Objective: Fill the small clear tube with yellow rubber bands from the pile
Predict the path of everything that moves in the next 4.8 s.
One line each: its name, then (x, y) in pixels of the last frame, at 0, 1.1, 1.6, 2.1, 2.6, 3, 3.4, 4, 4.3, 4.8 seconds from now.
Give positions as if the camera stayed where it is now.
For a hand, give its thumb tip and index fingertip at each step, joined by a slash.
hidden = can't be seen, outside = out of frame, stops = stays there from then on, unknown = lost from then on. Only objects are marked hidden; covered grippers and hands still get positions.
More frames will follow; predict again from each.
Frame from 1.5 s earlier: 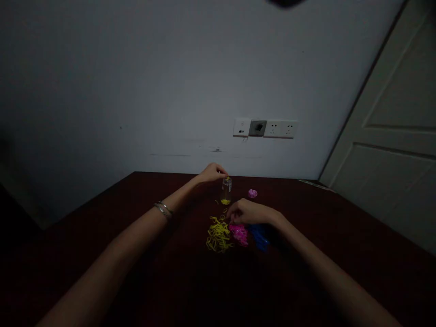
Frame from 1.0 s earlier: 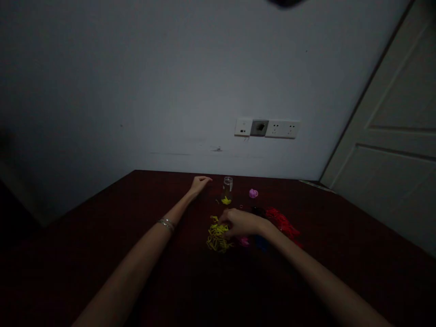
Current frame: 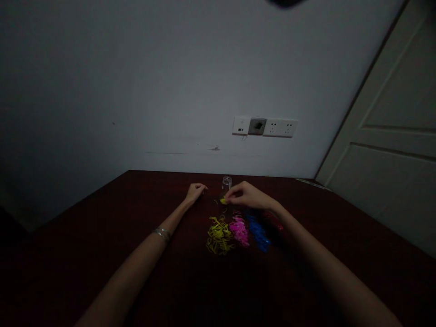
yellow rubber band: hidden hidden hidden hidden hidden hidden hidden (211, 223) (218, 190) (228, 173)
yellow rubber band: (224, 201) (227, 178) hidden hidden hidden hidden hidden hidden hidden hidden
left hand: (204, 187)/(208, 190) (208, 191)/(210, 194) (212, 202)/(215, 200) (212, 204)/(214, 204) (209, 216)/(213, 216) (214, 224)/(217, 221) (213, 227)/(215, 225) (209, 221)/(214, 223) (218, 191)/(218, 191) (229, 171)/(228, 172)
right hand: (229, 202)/(225, 203) (232, 177)/(228, 178) (232, 207)/(226, 209) (225, 212)/(220, 212) (225, 219)/(215, 216) (233, 213)/(224, 210) (234, 208)/(226, 207) (235, 206)/(228, 205) (240, 197)/(233, 195) (243, 191)/(237, 188)

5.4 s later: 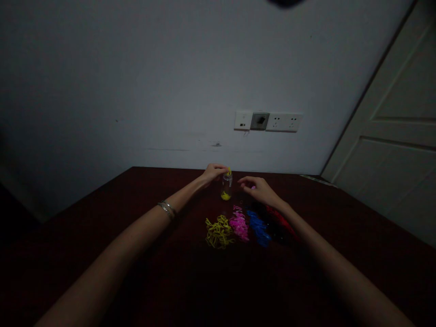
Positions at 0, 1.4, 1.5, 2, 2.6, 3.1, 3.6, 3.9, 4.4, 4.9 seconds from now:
yellow rubber band: hidden hidden hidden hidden (218, 224) (222, 212) (233, 174) (229, 168) (225, 171) (224, 173)
left hand: (230, 170)/(229, 172) (227, 171)/(228, 169) (226, 171)/(227, 169) (227, 188)/(228, 180) (229, 189)/(229, 185) (229, 190)/(225, 185) stops
right hand: (244, 186)/(238, 184) (243, 190)/(237, 189) (240, 195)/(235, 193) (227, 224)/(220, 218) (227, 222)/(220, 223) (225, 210)/(221, 211) (235, 174)/(231, 174) (230, 167)/(228, 167) (228, 171)/(225, 170) (227, 172)/(224, 173)

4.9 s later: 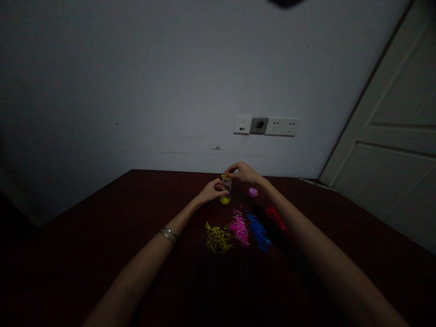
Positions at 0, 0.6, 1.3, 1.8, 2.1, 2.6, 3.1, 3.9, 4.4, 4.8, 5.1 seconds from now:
yellow rubber band: hidden hidden hidden hidden hidden hidden hidden (221, 227) (228, 195) (229, 172) (228, 174)
right hand: (227, 176)/(224, 177) (229, 176)/(226, 178) (231, 177)/(226, 179) (232, 175)/(226, 177) (232, 173)/(228, 175) (232, 205)/(226, 205) (234, 233)/(222, 228) (227, 225)/(219, 225) (229, 194)/(225, 191) (228, 171)/(226, 165) (228, 172)/(226, 169)

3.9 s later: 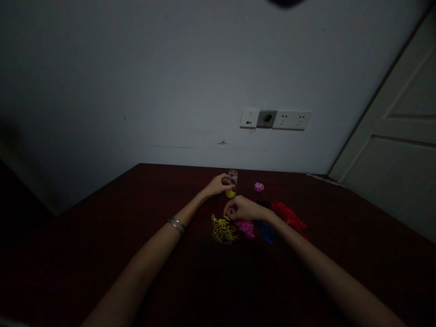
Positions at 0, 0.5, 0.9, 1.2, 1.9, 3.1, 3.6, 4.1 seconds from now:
yellow rubber band: (226, 219) (233, 188) (234, 166) (233, 167) hidden hidden hidden hidden
left hand: (234, 187)/(231, 182) (233, 188)/(231, 182) (234, 187)/(231, 182) (234, 187)/(231, 182) (234, 187)/(231, 182) (234, 192)/(233, 183) (213, 211)/(215, 204) (218, 230)/(222, 224)
right hand: (232, 217)/(224, 217) (235, 187)/(231, 185) (234, 164)/(231, 159) (234, 166)/(231, 163) (233, 170)/(231, 168) (245, 181)/(241, 174) (247, 196)/(240, 194) (250, 202)/(241, 200)

